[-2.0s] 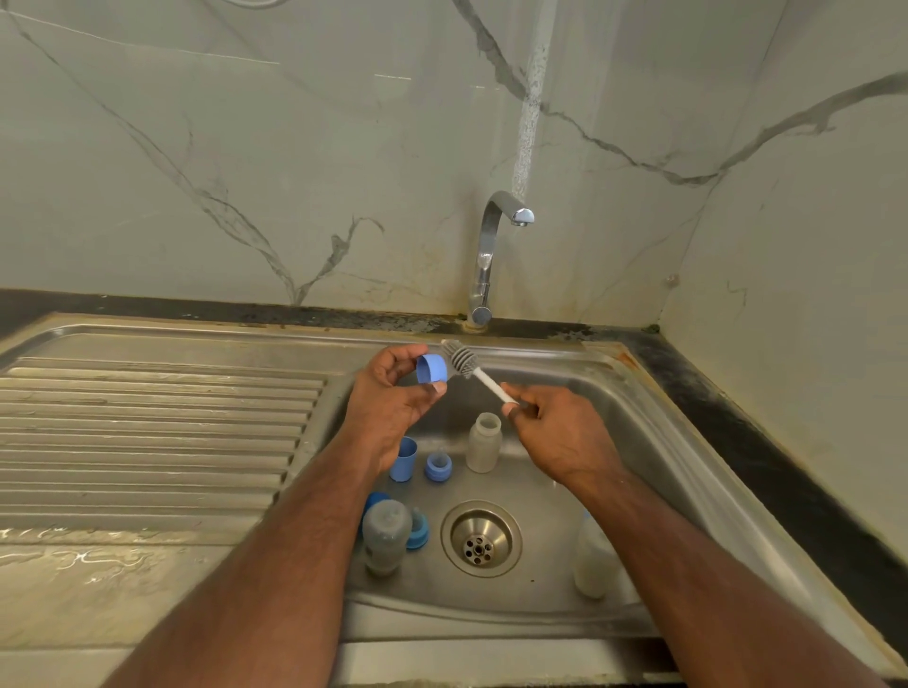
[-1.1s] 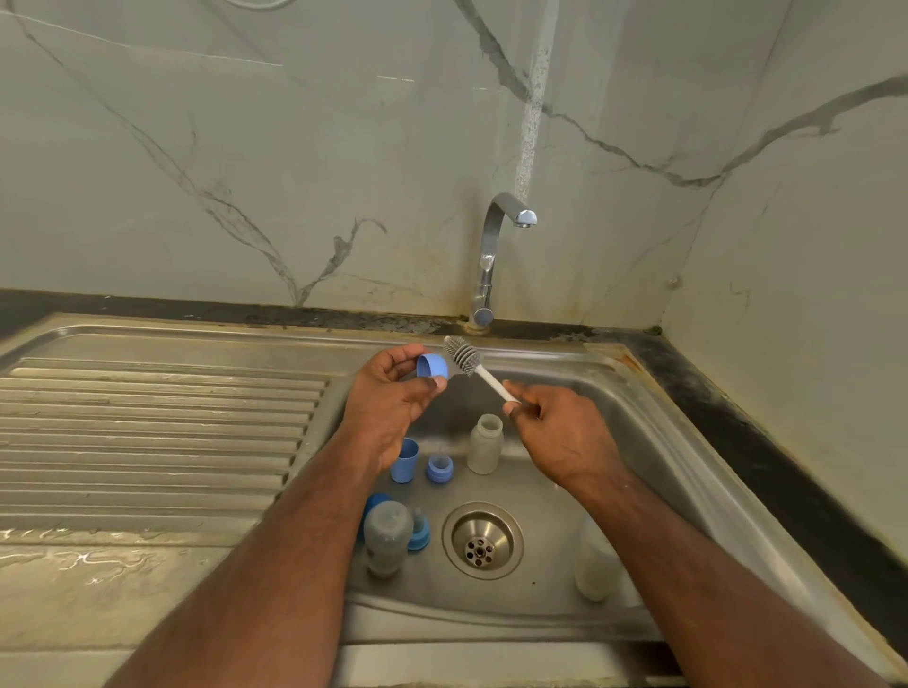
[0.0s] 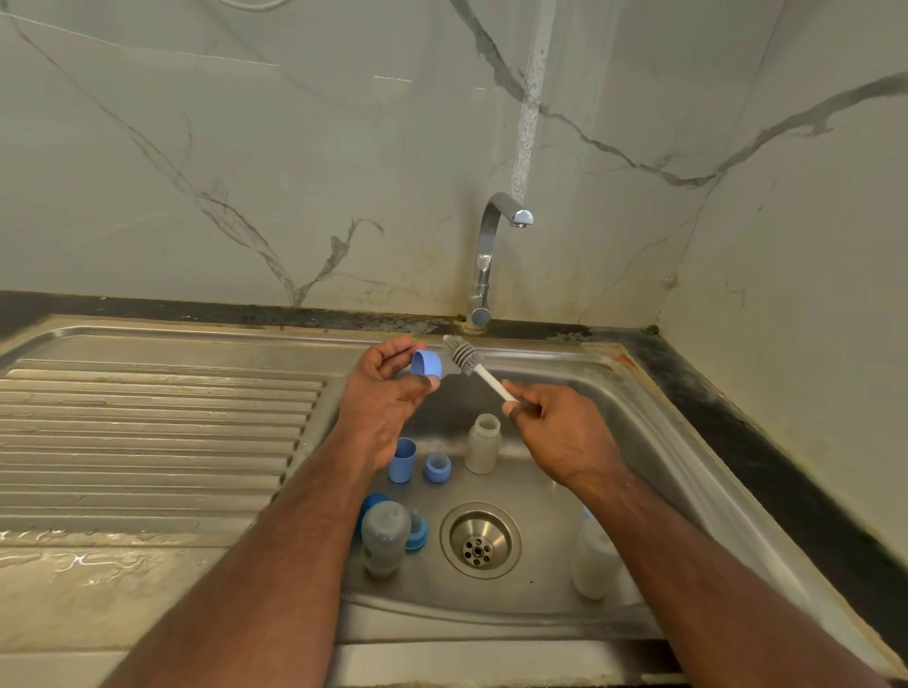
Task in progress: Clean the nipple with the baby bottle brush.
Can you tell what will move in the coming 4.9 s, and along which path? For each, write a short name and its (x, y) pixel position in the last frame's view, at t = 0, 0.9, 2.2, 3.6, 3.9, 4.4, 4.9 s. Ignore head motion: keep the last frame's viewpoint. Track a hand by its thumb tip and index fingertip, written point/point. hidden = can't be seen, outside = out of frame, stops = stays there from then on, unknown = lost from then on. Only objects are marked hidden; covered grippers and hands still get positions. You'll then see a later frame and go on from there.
white and grey bottle brush: (506, 396) (514, 399) (480, 395) (515, 457) (516, 441) (484, 389) (482, 414)
left hand: (434, 382)/(414, 344) (439, 383)/(418, 356) (424, 368)/(424, 369) (412, 357)/(424, 352) (412, 358)/(427, 355) (413, 362)/(416, 361) (412, 361)/(411, 357)
right hand: (509, 395)/(505, 372) (513, 396)/(508, 368) (501, 406)/(482, 369) (486, 414)/(458, 391) (494, 410)/(472, 387) (505, 401)/(486, 357) (486, 415)/(472, 384)

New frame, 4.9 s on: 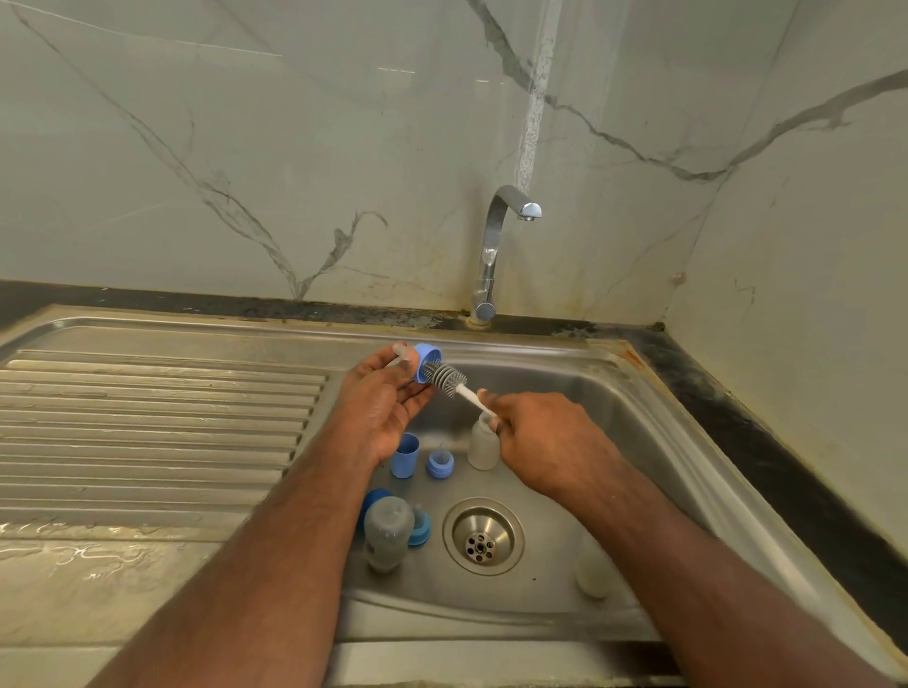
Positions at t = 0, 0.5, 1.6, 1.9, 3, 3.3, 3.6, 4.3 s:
left hand: (416, 356)/(415, 352) (417, 356)/(416, 351) (411, 356)/(420, 352) (412, 356)/(424, 354) (417, 360)/(421, 358) (421, 360)/(423, 355) (421, 357)/(422, 352) (422, 376)/(426, 352)
right hand: (491, 411)/(477, 380) (496, 407)/(480, 381) (487, 411)/(469, 383) (486, 410)/(471, 379) (503, 408)/(482, 370) (502, 401)/(491, 367) (500, 407)/(487, 376) (499, 410)/(485, 380)

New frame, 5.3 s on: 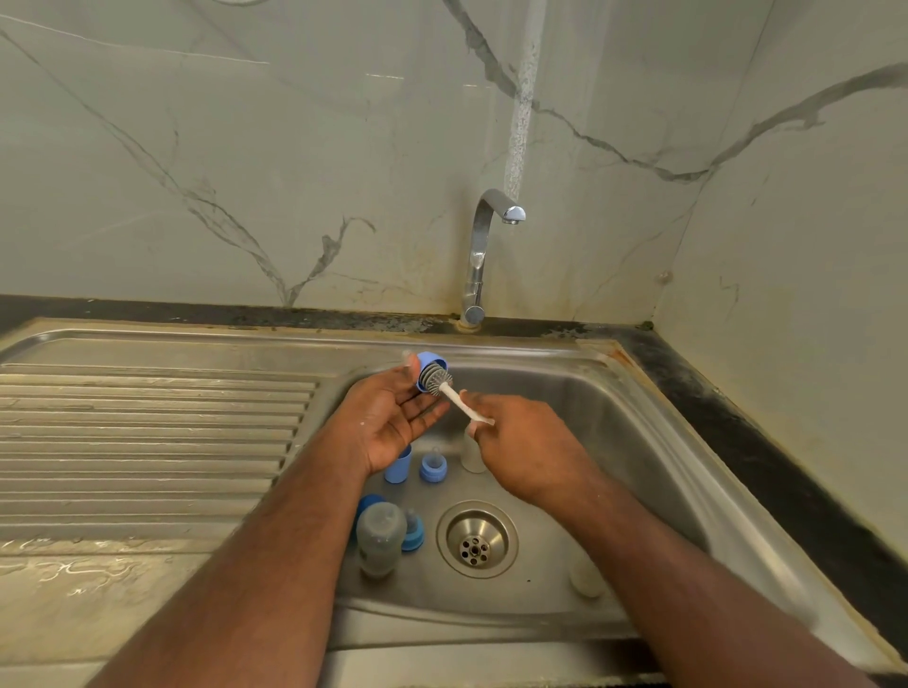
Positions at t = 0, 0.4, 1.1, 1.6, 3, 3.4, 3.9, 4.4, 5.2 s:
white and grey bottle brush: (477, 416) (484, 407) (486, 397) (473, 404) (477, 410) (485, 408) (487, 411) (484, 414) (482, 418)
left hand: (420, 360)/(434, 373) (418, 359)/(435, 366) (418, 354)/(433, 357) (404, 347)/(423, 353) (405, 358)/(412, 364) (407, 358)/(414, 365) (411, 359)/(416, 365) (404, 358)/(413, 363) (408, 359)/(423, 371)
right hand: (472, 416)/(457, 383) (486, 406)/(472, 371) (491, 397)/(478, 361) (479, 406)/(465, 380) (488, 407)/(467, 373) (487, 407)/(469, 380) (482, 414)/(468, 386) (489, 414)/(470, 391) (480, 420)/(463, 388)

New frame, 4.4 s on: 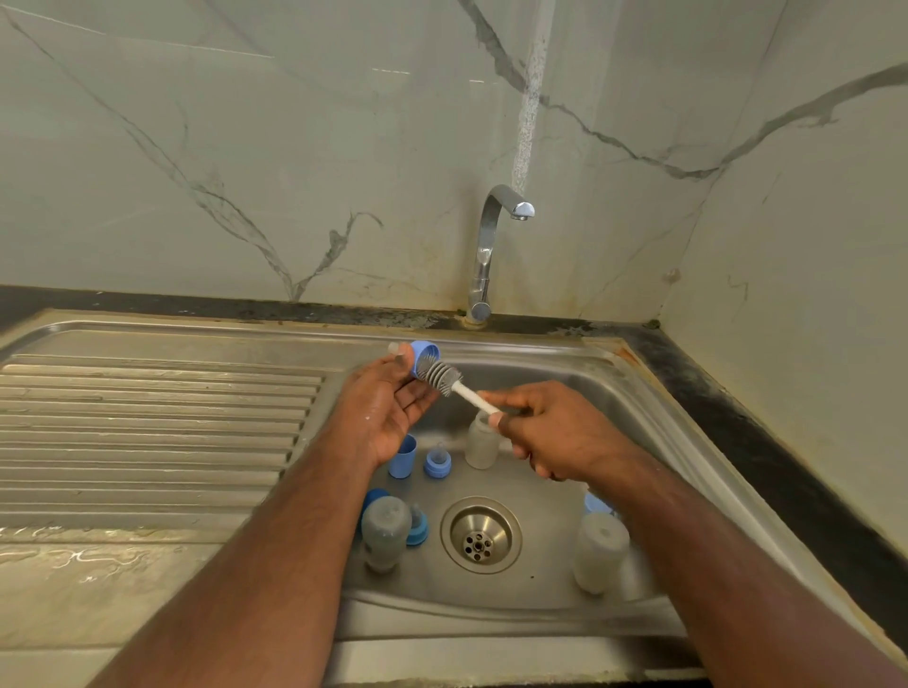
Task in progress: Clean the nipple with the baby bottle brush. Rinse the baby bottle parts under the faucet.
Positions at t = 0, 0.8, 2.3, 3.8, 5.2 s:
clear nipple with blue screw ring: (420, 356) (426, 361) (426, 365) (473, 372) (561, 413)
white and grey bottle brush: (491, 410) (488, 413) (489, 416) (522, 412) (724, 450)
left hand: (411, 353)/(419, 358) (415, 354)/(430, 366) (415, 362)/(421, 365) (464, 365)/(477, 375) (567, 414)/(551, 404)
right hand: (495, 409)/(476, 386) (487, 416)/(470, 383) (490, 415)/(475, 388) (528, 421)/(510, 397) (745, 469)/(718, 453)

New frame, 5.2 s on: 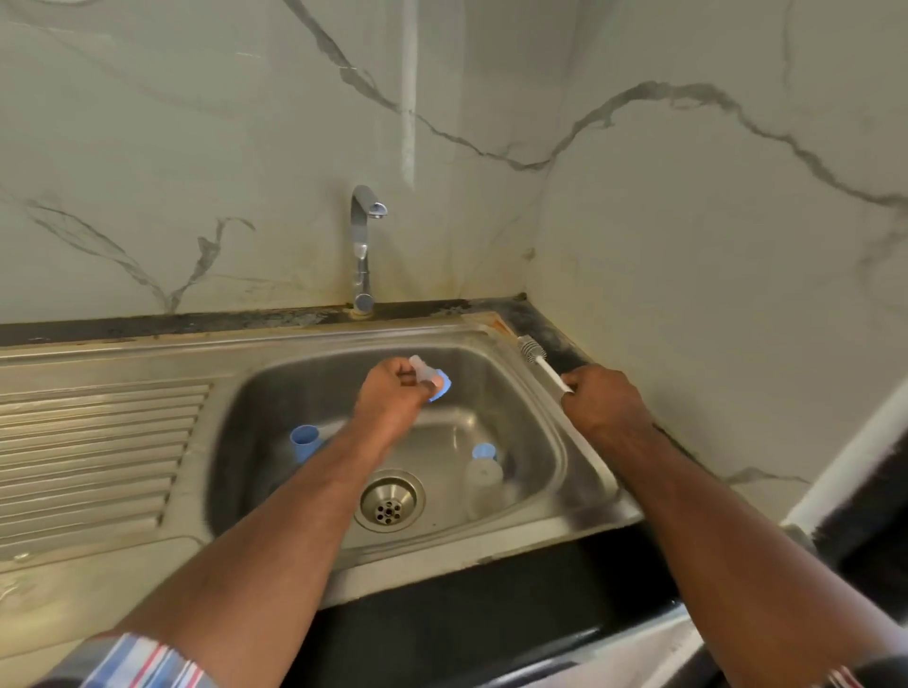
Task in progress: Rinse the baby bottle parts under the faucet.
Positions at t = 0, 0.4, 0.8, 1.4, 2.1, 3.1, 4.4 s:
clear nipple with blue screw ring: (433, 380) (502, 398) (467, 408) (446, 437) (450, 452) stops
white and grey bottle brush: (567, 390) (600, 387) (639, 411) stops
small translucent baby bottle: (383, 418) (383, 418) (383, 418) (383, 418) (383, 418) (382, 415) (381, 325)
left hand: (439, 381)/(426, 374) (511, 401)/(494, 386) (476, 419)/(468, 396) (413, 416)/(407, 390) (350, 371)/(338, 348) (338, 366)/(332, 342) (340, 347)/(346, 343)
right hand: (574, 400)/(558, 392) (602, 394)/(609, 391) (507, 387)/(504, 366) (451, 425)/(443, 420) (411, 377)/(411, 363) (375, 380)/(375, 371) (365, 325)/(389, 294)

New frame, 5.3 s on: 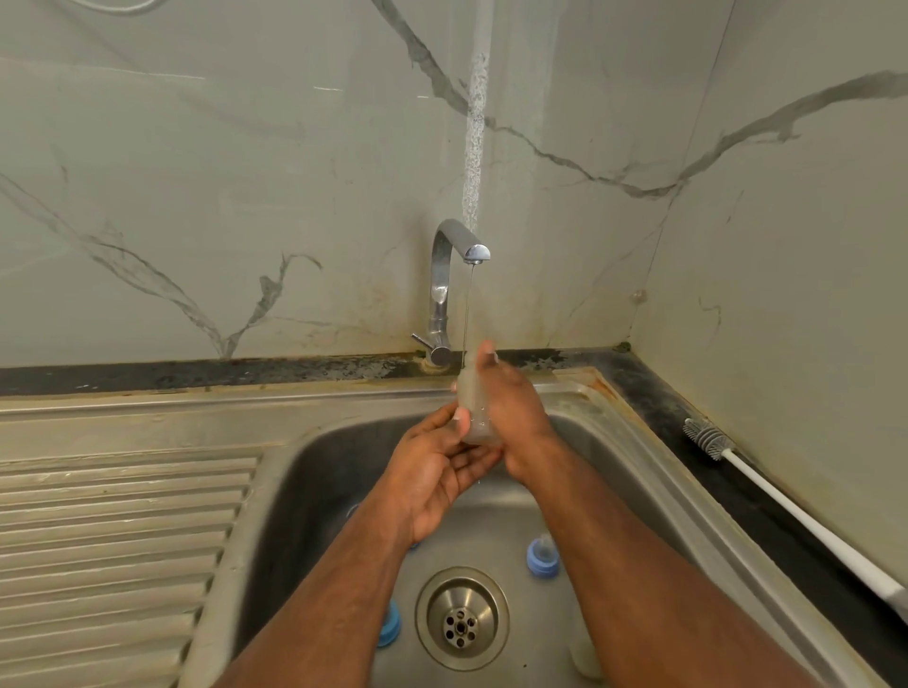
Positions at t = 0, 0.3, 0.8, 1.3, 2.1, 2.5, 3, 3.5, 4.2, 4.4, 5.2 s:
small translucent baby bottle: (475, 400) (449, 395) (449, 399) (462, 415) (468, 393) (472, 416) (465, 412) (467, 413) (456, 413) (458, 407) (455, 392)
left hand: (464, 416)/(482, 406) (433, 405)/(449, 395) (436, 411)/(417, 376) (443, 414)/(433, 370) (443, 401)/(444, 397) (460, 423)/(457, 381) (449, 442)/(446, 409) (437, 430)/(448, 414) (417, 417)/(422, 404) stops
right hand: (482, 342)/(460, 369) (459, 368)/(477, 344) (464, 370)/(470, 376) (454, 406)/(463, 378) (462, 408)/(491, 374) (455, 419)/(483, 383) (455, 414)/(480, 383) (453, 417)/(482, 379) (438, 421)/(465, 380) (439, 420)/(467, 378) (441, 410)/(466, 367)

